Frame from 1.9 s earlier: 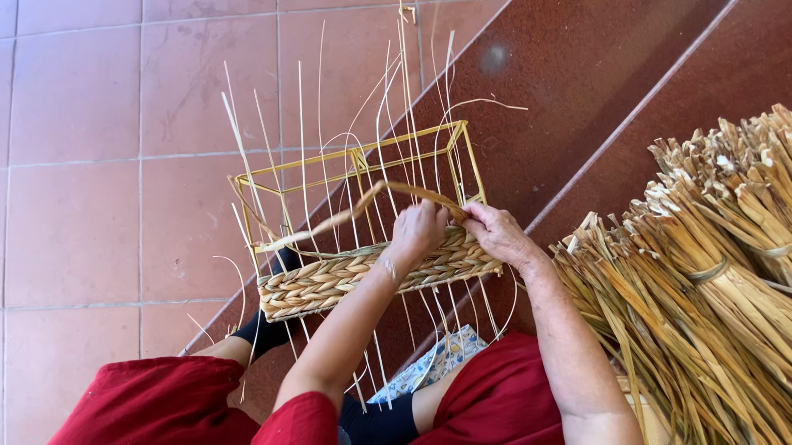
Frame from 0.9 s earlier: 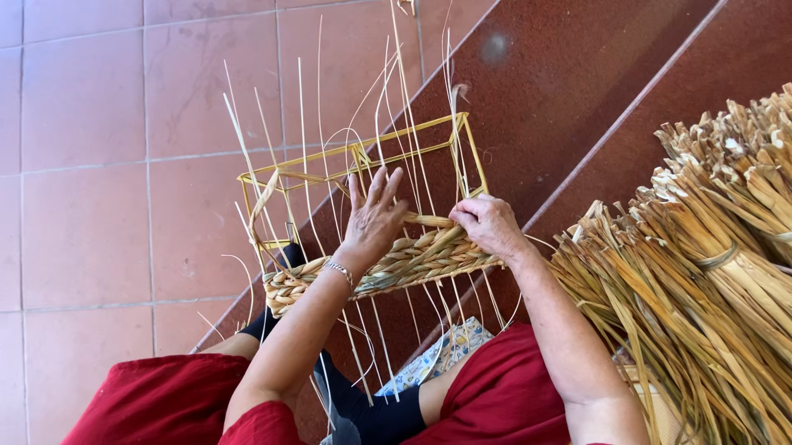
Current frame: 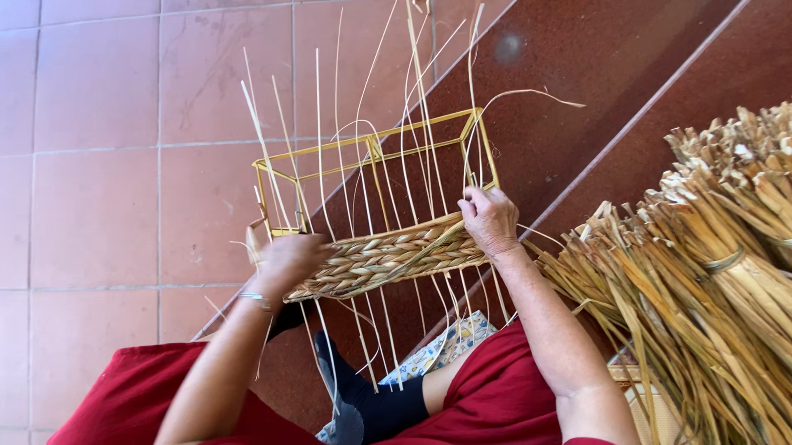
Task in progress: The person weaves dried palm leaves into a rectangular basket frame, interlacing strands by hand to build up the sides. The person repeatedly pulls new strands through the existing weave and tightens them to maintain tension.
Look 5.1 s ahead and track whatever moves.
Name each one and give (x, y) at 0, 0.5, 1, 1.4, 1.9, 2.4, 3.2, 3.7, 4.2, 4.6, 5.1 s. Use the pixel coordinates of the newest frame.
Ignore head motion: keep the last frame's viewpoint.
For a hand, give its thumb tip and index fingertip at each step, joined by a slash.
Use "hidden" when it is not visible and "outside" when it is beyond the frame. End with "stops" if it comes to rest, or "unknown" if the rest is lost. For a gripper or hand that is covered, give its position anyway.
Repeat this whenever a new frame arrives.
tan dried leaf strand: (334, 245) (404, 231) hidden hidden hidden hidden (392, 181) (331, 162) (338, 171) (345, 245) (380, 235)
greenish-brown dried leaf strand: hidden (274, 246) (333, 227) (362, 196) (410, 261) (409, 257) (408, 258) (407, 259) (409, 257) (382, 276) (295, 225)
left hand: (335, 253)/(316, 256) (370, 251)/(383, 238) (443, 205)/(432, 210) (405, 221)/(427, 225) (384, 235)/(385, 234) (390, 280)/(386, 252) (417, 186)/(415, 187) (381, 205)/(384, 200) (391, 271)/(396, 236) (325, 256)/(314, 258) (342, 218)/(355, 209)
right hand: (463, 202)/(466, 196) (458, 217)/(450, 205) (453, 214)/(449, 210) (447, 211)/(449, 207) (443, 208)/(447, 209) (446, 198)/(441, 195) (441, 217)/(438, 214) (430, 220)/(426, 219) (432, 210)/(436, 214) (433, 205)/(437, 193) (418, 220)/(412, 211)

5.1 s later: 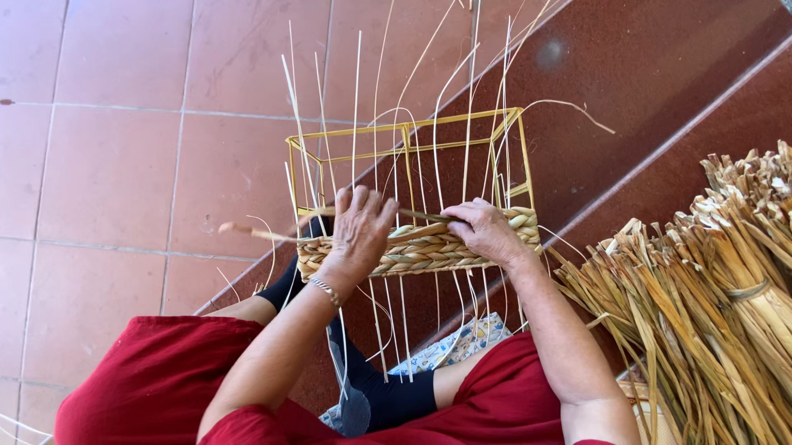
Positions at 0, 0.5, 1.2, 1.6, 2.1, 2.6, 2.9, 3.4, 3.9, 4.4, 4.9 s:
yellow wire basket frame with woven side: (415, 203) (411, 207) (419, 207) (422, 208) (418, 209) (426, 237) (426, 237) (426, 237) (426, 237) (426, 237) (415, 208)
long pale dried leaf strand: hidden hidden hidden hidden hidden hidden hidden hidden (597, 396) (247, 243) (282, 227)
tan dried leaf strand: (415, 234) (423, 158) (424, 251) (403, 258) (414, 260) (425, 289) (425, 289) (425, 289) (425, 289) (425, 289) hidden
greenish-brown dried leaf strand: (328, 213) (313, 240) (325, 221) hidden hidden hidden hidden hidden hidden hidden hidden
left hand: (376, 212)/(391, 204) (440, 192)/(431, 195) (393, 235)/(396, 230) (356, 240)/(337, 255) (381, 241)/(378, 232) (500, 319)/(507, 311) (533, 331)/(537, 323) (517, 326)/(518, 319) (549, 322)/(554, 308) (152, 167)/(163, 170) (393, 203)/(391, 203)
right hand: (451, 223)/(445, 214) (454, 217)/(449, 215) (445, 216)/(452, 220) (446, 210)/(452, 205) (576, 270)/(579, 264) (607, 295)/(611, 289) (590, 304)/(604, 286) (587, 310)/(592, 306) (561, 321)/(560, 314) (617, 333)/(633, 315) (449, 210)/(452, 199)

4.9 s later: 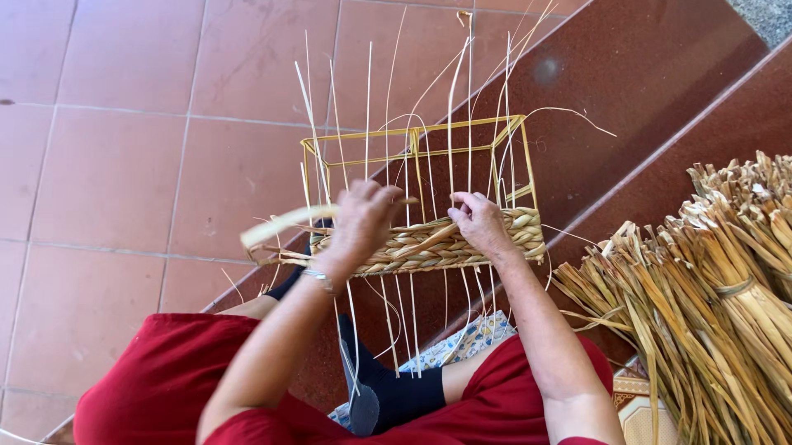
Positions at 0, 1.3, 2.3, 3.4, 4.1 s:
long pale dried leaf strand: (291, 220) (360, 225) (385, 246) (390, 246) (253, 143)
left hand: (400, 200)/(398, 200) (335, 178)/(336, 178) (400, 183)/(394, 153) (381, 234)/(373, 223) (360, 177)/(372, 172)
right hand: (451, 210)/(453, 199) (440, 221)/(432, 207) (433, 215)/(430, 213) (444, 202)/(450, 204) (426, 208)/(425, 202)

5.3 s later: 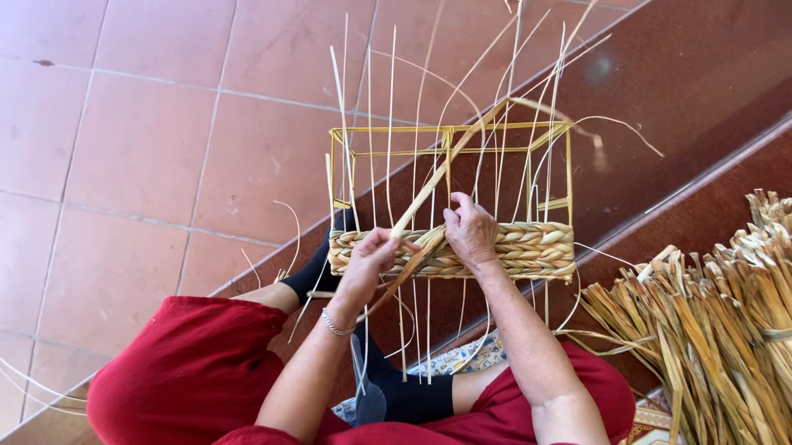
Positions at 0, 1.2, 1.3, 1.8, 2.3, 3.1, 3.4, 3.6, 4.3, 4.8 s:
yellow wire basket frame with woven side: (450, 210) (450, 209) (450, 209) (460, 228) (450, 252) (498, 339) (459, 351) (452, 362) (449, 404) (461, 428)
long pale dried leaf strand: (452, 155) (245, 255) (245, 240) (301, 243) (175, 311) (223, 379) (219, 390) (162, 383) (194, 424) outside
left hand: (396, 235)/(398, 242) (193, 245)/(199, 251) (213, 237)/(223, 236) (327, 229)/(339, 230) (206, 291)/(238, 285) (263, 368)/(281, 366) (267, 378)/(278, 368) (252, 375)/(261, 368) (276, 433)/(264, 436) outside
right hand: (446, 208)/(451, 196) (495, 204)/(496, 193) (564, 204)/(567, 195) (600, 267)/(603, 245) (632, 335)/(612, 325) outside/(664, 408) (606, 418)/(634, 395) (583, 427)/(617, 410) outside outside/(425, 430)

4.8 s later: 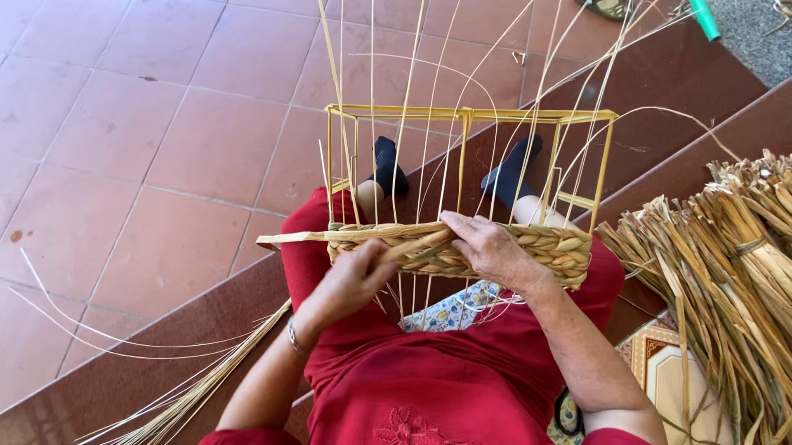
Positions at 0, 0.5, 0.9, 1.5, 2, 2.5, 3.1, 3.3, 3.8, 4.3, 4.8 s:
yellow wire basket frame with woven side: (464, 200) (462, 209) (461, 205) (462, 210) (469, 208) (472, 210) (478, 211) (474, 212) (482, 208) (473, 208) (469, 209)
long pale dried leaf strand: (309, 236) (314, 253) (303, 259) (385, 296) (382, 297) (351, 217) (323, 236) (317, 281) (294, 261) (227, 293) (220, 300)
left hand: (395, 264)/(387, 256) (416, 275)/(426, 266) (433, 198)/(428, 204) (391, 255)/(384, 216) (372, 280)/(376, 242) (395, 225)/(392, 200) (410, 268)/(421, 257) (399, 258)/(392, 223) (288, 241)/(282, 235) (349, 265)/(360, 244) (411, 211)/(403, 210)
right hand: (450, 248)/(440, 213) (446, 232)/(448, 225) (453, 231)/(452, 218) (433, 242)/(438, 238) (441, 221)/(452, 206) (439, 237)/(439, 228) (434, 229)/(436, 221) (428, 245)/(425, 242) (434, 224)/(447, 204) (418, 259)/(408, 232) (419, 240)/(413, 231)

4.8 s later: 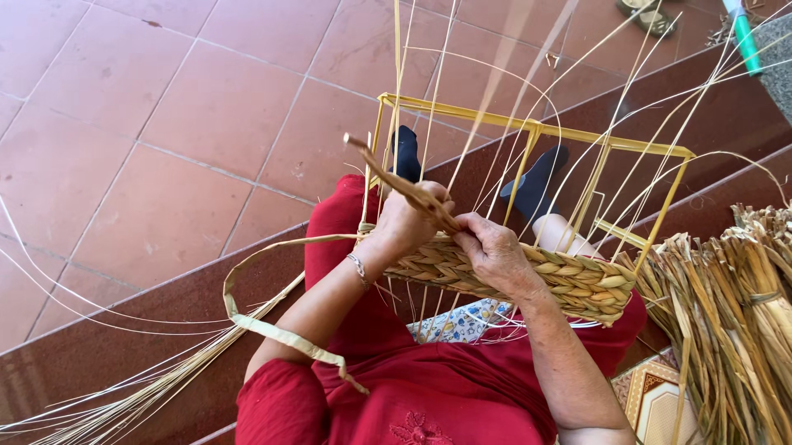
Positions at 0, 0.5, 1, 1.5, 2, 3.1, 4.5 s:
yellow wire basket frame with woven side: (514, 213) (525, 220) (533, 216) (529, 222) (534, 219) (540, 211) (549, 218)
long pale dried leaf strand: (241, 266) (240, 294) (230, 320) (248, 217) (256, 245) (233, 250) (240, 311)
left hand: (450, 204)/(441, 202) (402, 243)/(399, 208) (362, 297)/(356, 264) (400, 251)/(406, 235) (423, 252)/(432, 253) (367, 248)/(375, 229) (361, 233)/(361, 232)
right hand: (455, 235)/(450, 226) (446, 245)/(443, 235) (444, 216)/(449, 206) (434, 231)/(434, 225) (429, 228)/(431, 215) (420, 242)/(415, 219) (418, 217)/(424, 220)

